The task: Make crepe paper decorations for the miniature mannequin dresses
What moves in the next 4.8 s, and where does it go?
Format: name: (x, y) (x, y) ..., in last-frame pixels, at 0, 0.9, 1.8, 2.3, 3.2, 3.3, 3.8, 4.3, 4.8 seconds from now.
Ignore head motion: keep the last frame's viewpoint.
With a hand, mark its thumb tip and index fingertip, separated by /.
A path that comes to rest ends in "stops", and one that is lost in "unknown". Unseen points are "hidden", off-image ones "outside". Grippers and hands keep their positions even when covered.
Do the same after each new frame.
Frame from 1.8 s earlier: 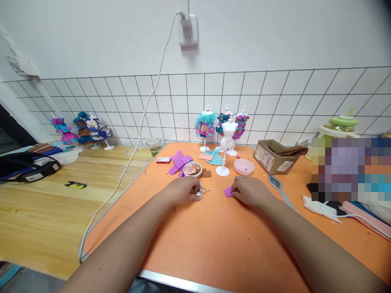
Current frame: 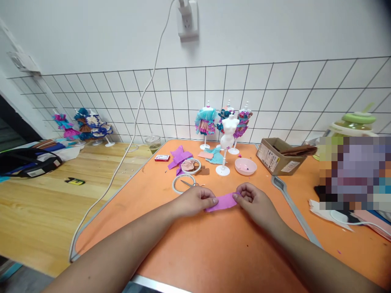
white tape roll: (184, 184) (195, 192) (190, 191) (190, 191) (190, 191) (190, 191) (202, 198) (203, 193) (214, 200)
small metal scissors: (190, 185) (190, 185) (190, 185) (190, 185) (190, 185) (190, 185) (208, 204) (236, 184) (242, 195)
purple crepe paper strip: (222, 203) (220, 210) (224, 198) (206, 175) stops
left hand: (220, 201)/(214, 210) (195, 203)/(192, 204) (222, 222)/(227, 206) (188, 176)/(193, 174) (188, 174)/(192, 170) (190, 182)/(189, 181) (202, 212)/(203, 213) (203, 182)/(201, 193) (215, 193)/(216, 200)
right hand: (233, 195)/(238, 196) (226, 210)/(218, 202) (233, 207)/(227, 209) (214, 184)/(211, 185) (218, 183)/(212, 185) (219, 190)/(213, 192) (211, 203)/(207, 204) (232, 193)/(227, 190) (225, 202)/(222, 206)

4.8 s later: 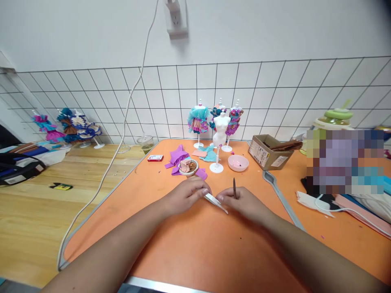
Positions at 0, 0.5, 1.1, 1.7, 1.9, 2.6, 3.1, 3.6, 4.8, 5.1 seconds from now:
white tape roll: (208, 196) (212, 182) (204, 180) (194, 172) (189, 169) (189, 170) (187, 171) (200, 179) (193, 173) (191, 173)
small metal scissors: (235, 190) (243, 191) (237, 189) (229, 195) (228, 199) (219, 205) (219, 205) (222, 192) (216, 209) (216, 205)
left hand: (209, 189)/(210, 196) (212, 184)/(215, 182) (211, 181)/(211, 184) (207, 175)/(204, 177) (198, 170)/(198, 170) (203, 183)/(201, 166) (202, 181)/(199, 170) (216, 194)/(211, 187) (209, 188)/(204, 175) (207, 184)/(202, 177)
right hand: (219, 198)/(216, 202) (219, 195)/(216, 193) (216, 194)/(216, 199) (222, 203)/(218, 191) (222, 211)/(214, 191) (219, 217)/(218, 212) (219, 214)/(220, 210) (212, 199)/(219, 197) (213, 221)/(216, 221) (216, 218)/(217, 208)

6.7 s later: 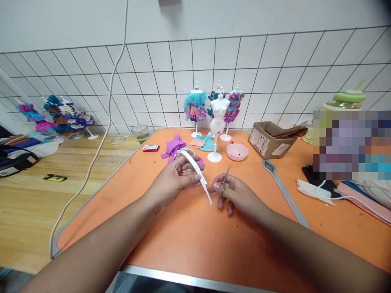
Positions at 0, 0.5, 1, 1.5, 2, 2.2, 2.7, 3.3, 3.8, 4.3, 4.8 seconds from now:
small metal scissors: (224, 185) (211, 202) (214, 204) (214, 202) (214, 200) (214, 201) (214, 200) (215, 198) (214, 198) (214, 194) (215, 203)
left hand: (204, 178)/(201, 158) (204, 180)/(202, 158) (205, 181)/(203, 159) (205, 178)/(200, 158) (205, 179)/(201, 158) (202, 174)/(198, 155) (207, 181)/(202, 160) (206, 183)/(203, 161) (207, 183)/(203, 162) (206, 181)/(202, 160) (208, 187)/(205, 162)
right hand: (212, 186)/(216, 187) (206, 214)/(209, 207) (208, 214)/(207, 211) (208, 212)/(209, 213) (206, 209)/(210, 208) (208, 211)/(211, 212) (210, 209)/(215, 208) (210, 208)/(213, 207) (208, 207)/(212, 205) (209, 205)/(213, 207) (207, 210)/(218, 215)

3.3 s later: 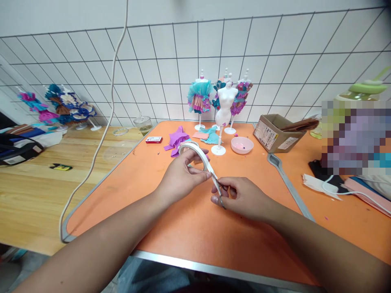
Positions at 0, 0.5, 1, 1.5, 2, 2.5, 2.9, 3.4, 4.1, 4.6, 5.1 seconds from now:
right hand: (214, 198)/(217, 198) (212, 198)/(215, 196) (214, 195)/(216, 198) (212, 201)/(222, 206) (214, 203)/(225, 208) (212, 205)/(216, 204) (212, 204)/(216, 201) (213, 200)/(218, 198) (214, 198)/(217, 192) (214, 195)/(216, 195) (215, 194)/(223, 201)

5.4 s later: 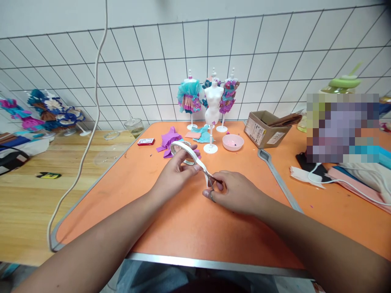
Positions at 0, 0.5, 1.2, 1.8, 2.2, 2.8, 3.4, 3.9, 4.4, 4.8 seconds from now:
white tape roll: (185, 153) (208, 170) (202, 164) (191, 149) (181, 140) (188, 151) (192, 153) (188, 152) stops
small metal scissors: (211, 181) (210, 194) (212, 198) (209, 191) (208, 191) (208, 191) (210, 188) stops
left hand: (203, 166)/(200, 148) (199, 164)/(201, 161) (204, 166)/(206, 175) (199, 159)/(200, 155) (185, 148)/(187, 145) (195, 158)/(195, 149) (203, 168)/(199, 152) (202, 166)/(197, 149) stops
right hand: (206, 193)/(213, 191) (212, 200)/(211, 193) (211, 207)/(221, 205) (206, 199)/(218, 201) (202, 203)/(206, 201) (202, 200)/(206, 194) (202, 196)/(208, 194) (202, 195)/(203, 196) (202, 194)/(207, 199) (203, 196)/(211, 204)

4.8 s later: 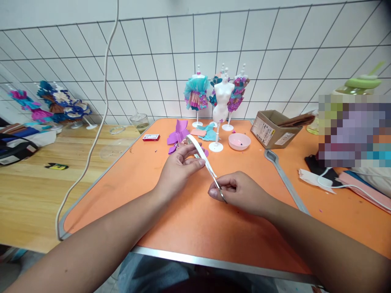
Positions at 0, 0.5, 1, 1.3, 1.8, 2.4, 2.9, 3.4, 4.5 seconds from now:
right hand: (209, 194)/(217, 202) (209, 193)/(214, 201) (208, 192)/(217, 202) (207, 193)/(219, 202) (208, 190)/(211, 200) (208, 193)/(209, 195) (208, 192)/(213, 200) (207, 193)/(217, 202) (208, 190)/(210, 201)

